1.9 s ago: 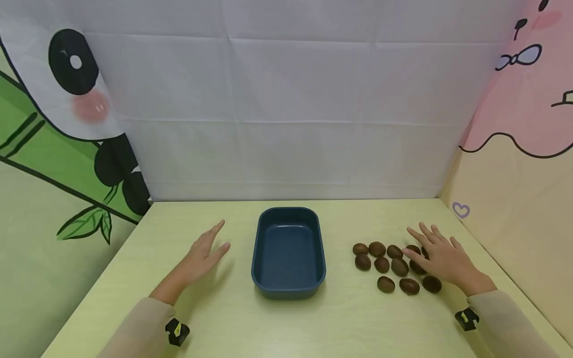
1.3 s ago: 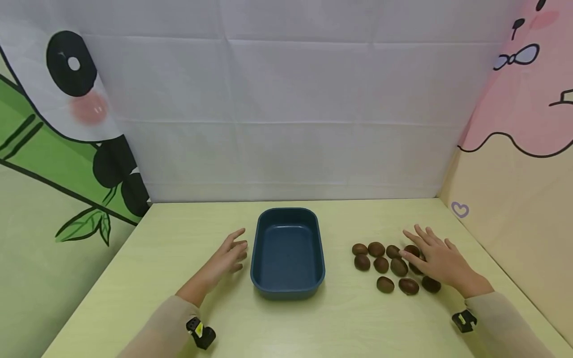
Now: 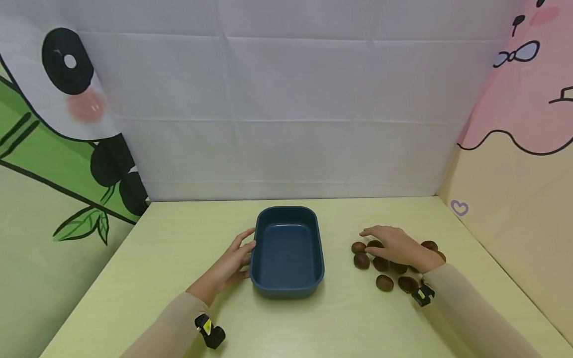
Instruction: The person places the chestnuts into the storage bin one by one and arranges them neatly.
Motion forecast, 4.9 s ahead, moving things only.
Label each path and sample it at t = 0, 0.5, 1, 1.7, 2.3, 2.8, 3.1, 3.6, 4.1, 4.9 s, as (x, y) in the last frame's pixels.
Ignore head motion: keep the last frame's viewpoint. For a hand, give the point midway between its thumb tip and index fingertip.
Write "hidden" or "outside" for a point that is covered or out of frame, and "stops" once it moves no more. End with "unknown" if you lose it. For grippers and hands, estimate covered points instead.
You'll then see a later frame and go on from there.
brown chestnut: (358, 248) (358, 247) (356, 245) (323, 223) (279, 212) (273, 221) (272, 228) stops
right hand: (355, 242) (347, 243) (345, 243) (312, 224) (269, 211) (262, 223) (262, 231) (264, 231) (263, 216) (310, 224)

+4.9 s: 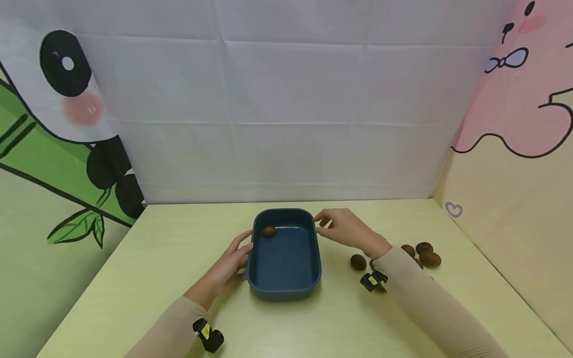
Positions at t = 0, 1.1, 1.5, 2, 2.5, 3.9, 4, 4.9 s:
brown chestnut: (358, 263) (358, 261) (356, 256) (341, 236) (309, 224) (268, 241) stops
right hand: (307, 226) (345, 261) (344, 255) (328, 236) (296, 226) (258, 243) (258, 243) (264, 232)

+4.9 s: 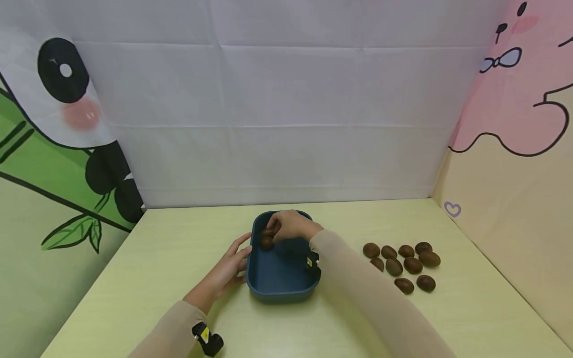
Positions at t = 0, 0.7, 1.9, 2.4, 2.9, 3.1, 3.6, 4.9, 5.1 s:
brown chestnut: (371, 251) hidden (370, 250) (367, 246) (340, 233) (326, 230) (290, 233) (264, 254) (264, 254)
right hand: (263, 234) (299, 227) (356, 249) (354, 246) (329, 235) (314, 233) (278, 237) (257, 252) (257, 251)

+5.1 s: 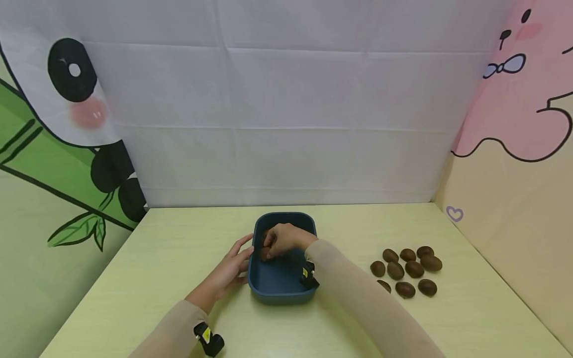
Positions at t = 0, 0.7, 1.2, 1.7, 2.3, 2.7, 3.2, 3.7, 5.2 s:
brown chestnut: (378, 268) (378, 268) (378, 268) (378, 268) (378, 268) (376, 268) (376, 268) (372, 261) (275, 266)
right hand: (259, 251) (266, 242) (289, 238) (328, 244) (363, 260) (366, 267) (365, 271) (359, 264) (264, 267)

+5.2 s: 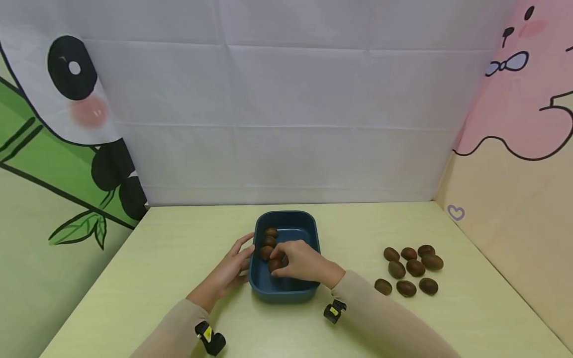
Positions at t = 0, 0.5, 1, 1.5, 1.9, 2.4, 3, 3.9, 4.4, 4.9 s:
brown chestnut: (383, 286) (383, 286) (383, 286) (383, 286) (383, 286) (383, 286) (382, 285) (376, 283) (350, 267) (305, 267)
right hand: (265, 265) (261, 268) (262, 264) (272, 260) (293, 251) (339, 250) (366, 281) (362, 282) (337, 268) (291, 267)

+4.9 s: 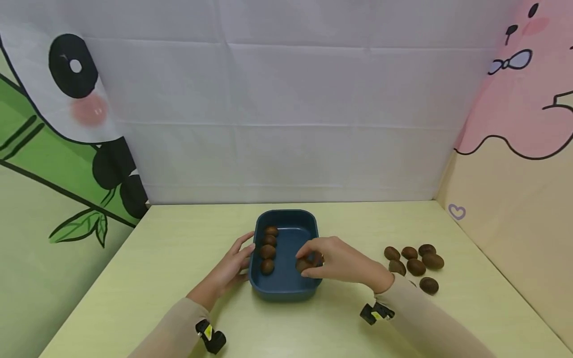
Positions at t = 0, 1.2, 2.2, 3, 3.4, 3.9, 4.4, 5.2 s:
brown chestnut: (305, 266) (266, 282) stops
brown chestnut: (392, 254) (392, 254) (392, 254) (391, 253) (390, 253) (389, 253) (375, 239) (304, 218)
right hand: (291, 266) (259, 279) (283, 257) (361, 243) (378, 248) (379, 250) (363, 238) (293, 218)

